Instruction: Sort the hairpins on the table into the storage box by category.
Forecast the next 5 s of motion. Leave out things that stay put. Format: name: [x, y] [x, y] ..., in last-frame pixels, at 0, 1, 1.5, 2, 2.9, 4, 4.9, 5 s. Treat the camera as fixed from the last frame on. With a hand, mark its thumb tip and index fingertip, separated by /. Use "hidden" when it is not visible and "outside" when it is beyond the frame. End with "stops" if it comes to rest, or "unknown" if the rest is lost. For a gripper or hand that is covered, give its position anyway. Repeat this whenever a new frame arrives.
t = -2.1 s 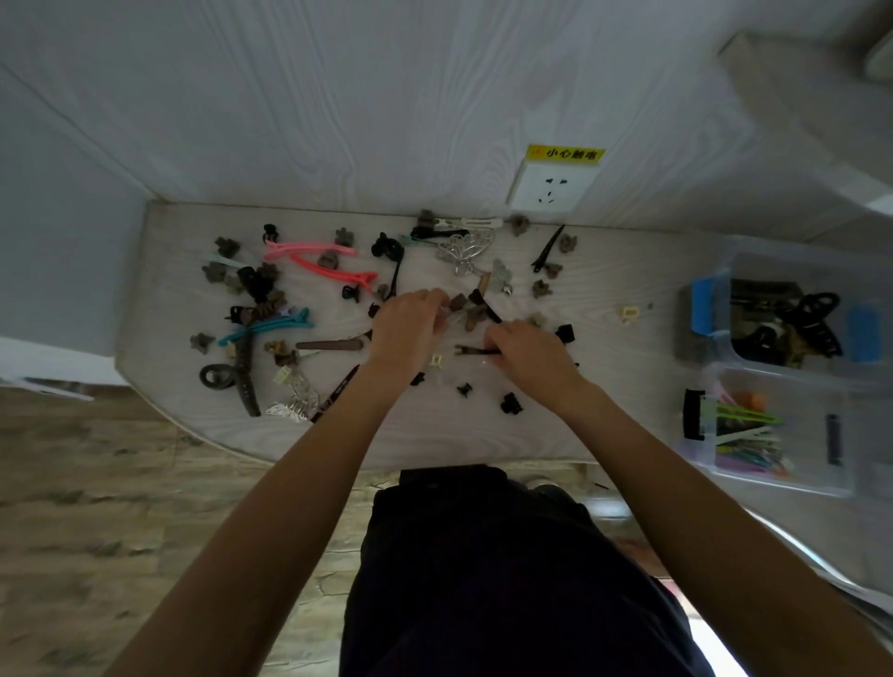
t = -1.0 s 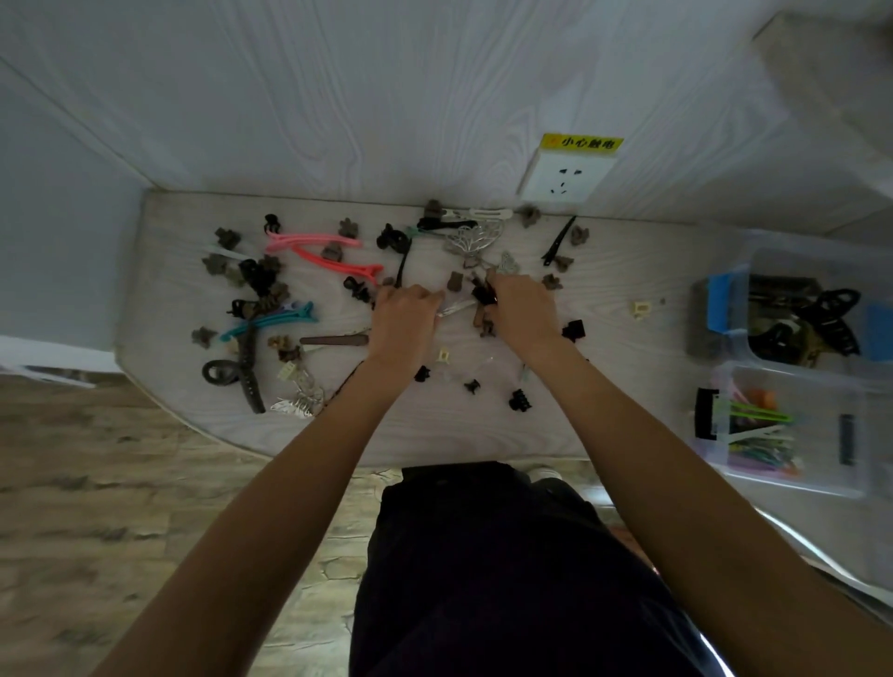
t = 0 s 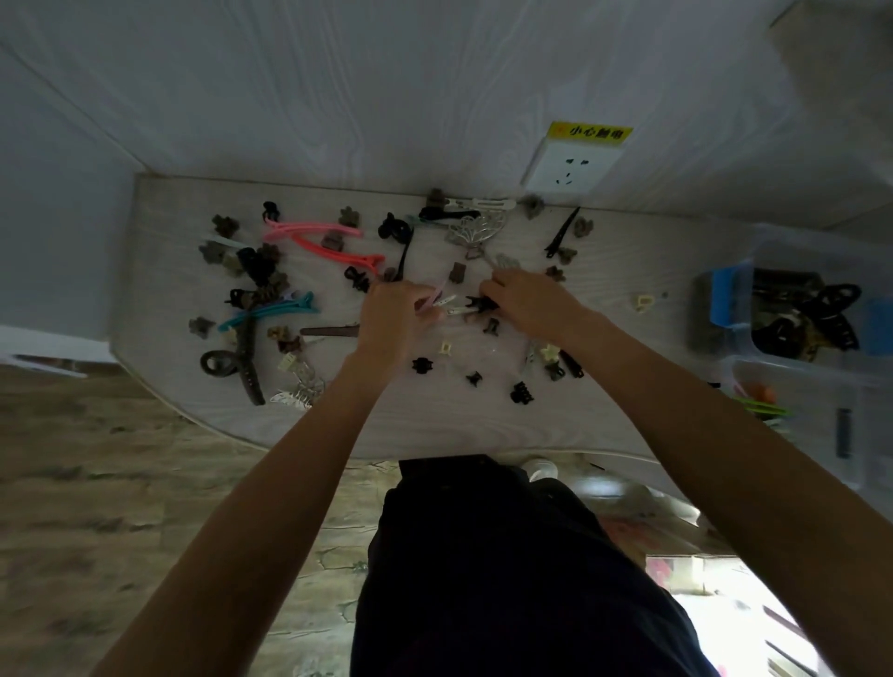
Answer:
black pointed hair clip: [562, 233] [562, 233] [562, 233] [562, 233] [562, 233] [548, 246] [491, 211] [499, 222]
black straight hair clip: [569, 362] [569, 362] [569, 362] [569, 362] [573, 334] hidden hidden hidden
bunch of dark long hair clips: [481, 303] [798, 413] [806, 425] [745, 416] [767, 422] stops
pale pink hair clip bunch: [435, 300] [709, 347] [816, 392] [736, 385] [736, 385] hidden hidden hidden
bunch of pale slim hair clips: hidden hidden hidden hidden [534, 316] [401, 261] [427, 257] [426, 255]
left hand: [443, 313]/[428, 308] [733, 366]/[727, 348] [845, 422]/[820, 406] [726, 399]/[724, 388] [509, 329]/[509, 319] [394, 264]/[391, 253] [402, 259]/[398, 247] [400, 272]/[394, 258]
right hand: [501, 300]/[490, 290] [811, 426]/[810, 413] [833, 445]/[829, 427] [794, 430]/[780, 398] [583, 337]/[577, 335] [560, 232]/[552, 232] [489, 215]/[500, 219] [495, 227]/[507, 231]

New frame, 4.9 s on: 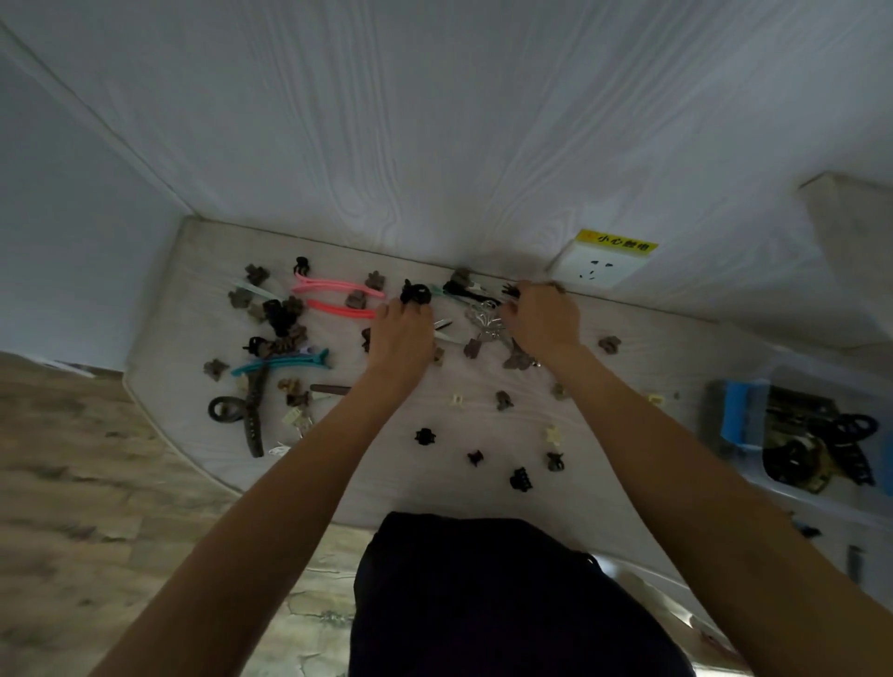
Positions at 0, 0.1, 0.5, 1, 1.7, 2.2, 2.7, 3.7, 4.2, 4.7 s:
black pointed hair clip: [344, 441] [344, 441] [344, 441] [344, 441] [344, 441] [344, 441] [344, 441] [344, 441] [356, 434] [367, 392]
black pointed hair clip: [512, 292] [518, 303] [530, 312] [526, 315] [528, 329] [606, 364] [757, 531] hidden hidden hidden
black straight hair clip: hidden hidden hidden [519, 325] [522, 339] [589, 359] [725, 513] hidden hidden hidden
bunch of pale slim hair clips: [444, 329] [443, 327] [462, 299] [462, 301] [462, 284] [509, 342] [789, 526] [816, 548] hidden hidden
left hand: [420, 327]/[417, 314] [415, 338]/[411, 324] [427, 296]/[426, 294] [420, 320]/[430, 310] [443, 300]/[438, 293] [493, 347]/[486, 336] [751, 510]/[738, 489] [503, 431]/[506, 409] [353, 438]/[350, 432] [358, 397]/[361, 393]
right hand: [509, 298]/[520, 301] [514, 309]/[525, 313] [524, 328]/[539, 319] [512, 323]/[542, 305] [523, 340]/[544, 326] [601, 366]/[610, 360] [770, 549]/[775, 510] [642, 466]/[624, 442] [525, 327]/[525, 309] [477, 302]/[476, 288]

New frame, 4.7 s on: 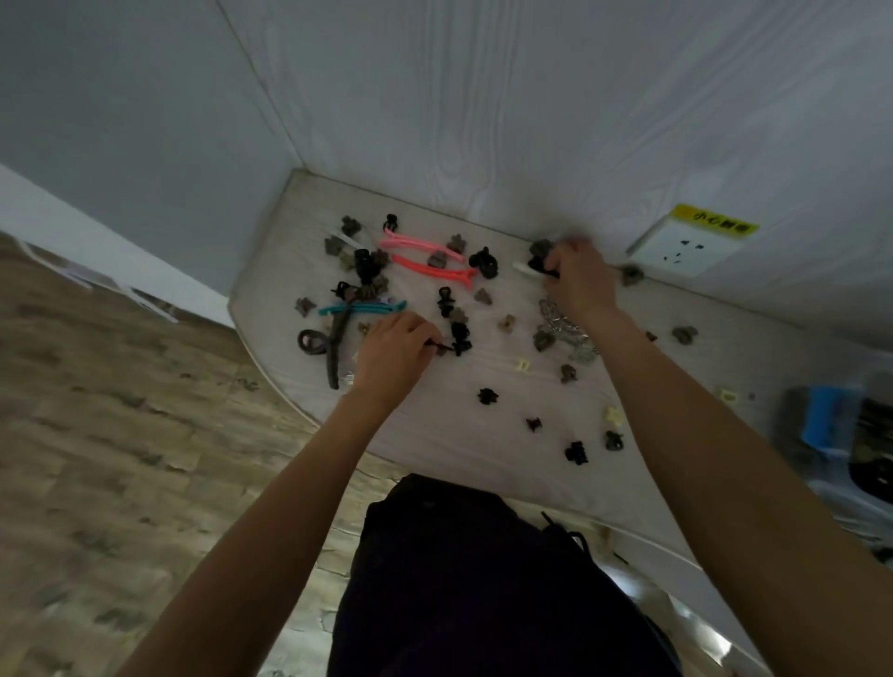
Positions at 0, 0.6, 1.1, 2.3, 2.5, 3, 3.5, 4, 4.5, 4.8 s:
pink long hair clip: [421, 244] [421, 244] [421, 244] [471, 230] [516, 256] [840, 472] [846, 576] stops
coral red long hair clip: [433, 271] [433, 271] [437, 277] [486, 228] [531, 257] [857, 481] [868, 561] [877, 556] stops
teal long hair clip: [364, 307] [364, 307] [391, 302] [447, 299] [467, 289] [688, 421] outside [840, 560] stops
brown long hair clip: [430, 339] [435, 335] [386, 268] [450, 283] [461, 276] [692, 400] outside outside hidden hidden
black pointed hair clip: [438, 343] [406, 310] [375, 278] [444, 278] [454, 278] [662, 404] [868, 545] hidden hidden hidden
black rounded long hair clip: [544, 267] [491, 251] hidden [493, 252] [540, 282] [863, 516] [856, 564] hidden hidden hidden
left hand: [429, 348]/[432, 345] [418, 335]/[430, 323] [391, 276]/[383, 256] [427, 296]/[433, 276] [448, 285]/[456, 262] [680, 409]/[691, 384] [883, 556]/outside [868, 564]/[853, 538] [507, 428]/[510, 402] [345, 397]/[305, 353]
right hand: [552, 274]/[553, 261] [492, 255]/[499, 251] [449, 278]/[450, 258] [489, 251]/[500, 252] [532, 283]/[538, 290] [842, 506]/[832, 508] [876, 607]/[883, 552] outside [651, 492]/[631, 470] [463, 404]/[445, 374]

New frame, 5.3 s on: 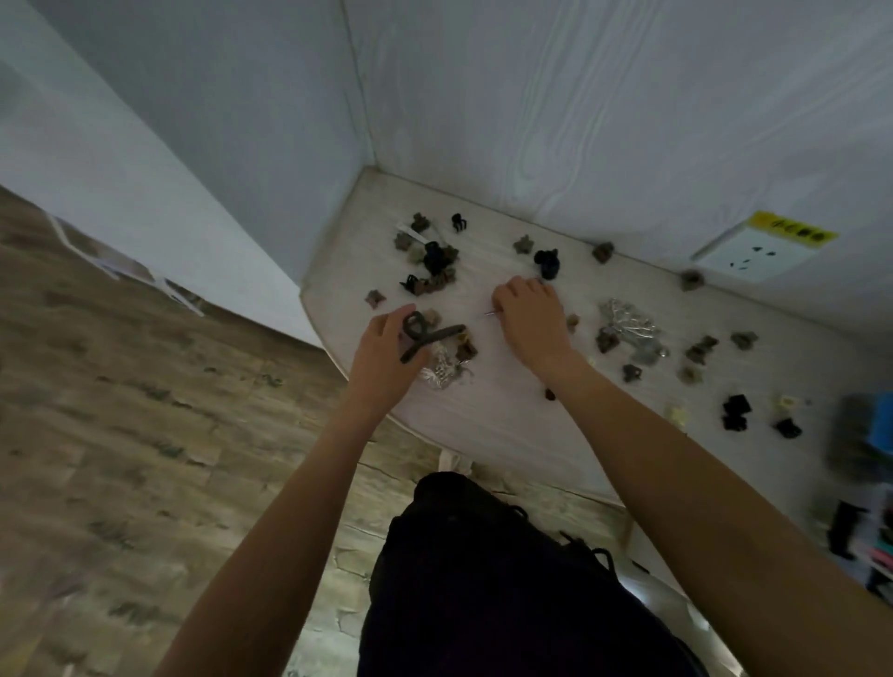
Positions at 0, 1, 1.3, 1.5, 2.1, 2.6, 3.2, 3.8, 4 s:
white long hair clip: [413, 235] [404, 259] [429, 256] [478, 277] [853, 524] outside stops
lavender long hair clip: [494, 310] [450, 232] [507, 262] [588, 308] hidden hidden hidden hidden hidden
large brown looped claw clip: [426, 335] [437, 337] [437, 337] [437, 337] [437, 337] [437, 337] [437, 337] [504, 305] [554, 292]
large silver wire claw clip: [631, 325] [631, 325] [631, 325] [631, 325] [631, 325] [631, 325] [631, 325] [653, 329] [734, 346]
left hand: [429, 345]/[411, 305] [394, 260]/[395, 252] [419, 274]/[416, 260] [469, 300]/[468, 283] [839, 519]/[839, 507] outside [464, 368]/[426, 301] [503, 327]/[488, 292] [564, 312]/[538, 273]
right hand: [511, 309]/[504, 303] [461, 234]/[458, 236] [516, 263]/[514, 267] [582, 309]/[576, 319] outside outside [632, 355]/[634, 301] [654, 338]/[654, 313] [723, 355]/[755, 335]

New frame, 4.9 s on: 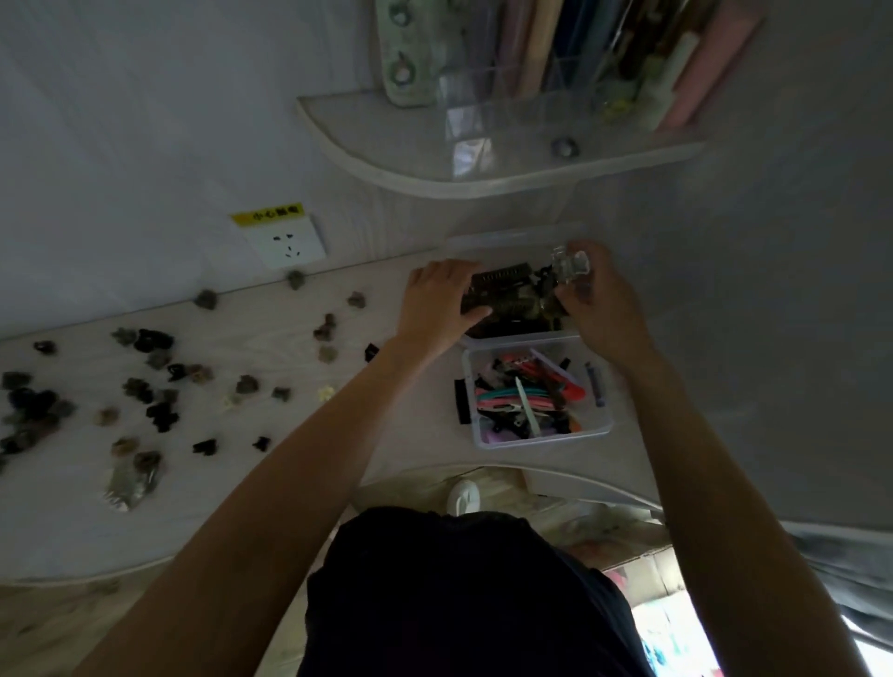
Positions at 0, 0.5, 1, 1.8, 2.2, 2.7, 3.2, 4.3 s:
large silver wire claw clip: [569, 267] [567, 308] stops
silver leaf claw clip: [130, 483] [130, 483] [130, 483] [177, 458] [175, 450] [167, 447] [182, 433] [484, 279]
small bunch of dark mini claw clips: hidden hidden [308, 443] [215, 449] [217, 429] [206, 440] [236, 410] [541, 284]
left hand: [487, 303]/[476, 263] [430, 321]/[435, 301] [156, 499]/[82, 470] [195, 466]/[173, 422] [177, 447]/[172, 420] [178, 446]/[165, 417] [183, 435]/[186, 422] [474, 273]/[484, 264]
right hand: [562, 285]/[566, 247] [504, 324]/[489, 311] [303, 458]/[315, 373] [209, 467]/[204, 432] [203, 437]/[202, 424] [200, 447]/[195, 421] [210, 420]/[220, 403] [516, 295]/[527, 272]

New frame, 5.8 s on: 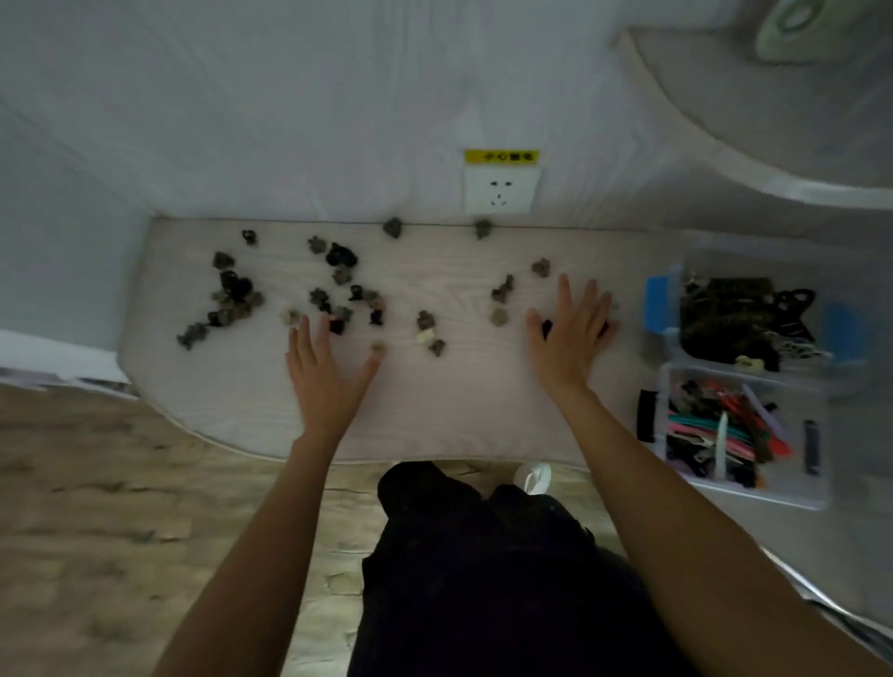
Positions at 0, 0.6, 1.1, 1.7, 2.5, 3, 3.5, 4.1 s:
handful of mini claw clips: hidden [417, 329] [417, 329] [417, 329] [403, 342] [402, 337] [402, 331] [725, 322]
pile of black and brown mini claw clips: [342, 296] [342, 296] [342, 296] [364, 269] [389, 281] stops
left hand: [377, 353]/[325, 321] [332, 314]/[332, 289] [222, 259]/[209, 240] [372, 257]/[378, 238] [393, 361]/[374, 307] [387, 349]/[392, 319] [391, 340]/[392, 313] [718, 333]/[734, 300]
right hand: [532, 311]/[565, 279] [442, 264]/[437, 251] [424, 238]/[430, 234] [384, 241]/[392, 246] [395, 358]/[419, 309] [397, 348]/[402, 329] [397, 333]/[402, 323] [738, 329]/[739, 317]

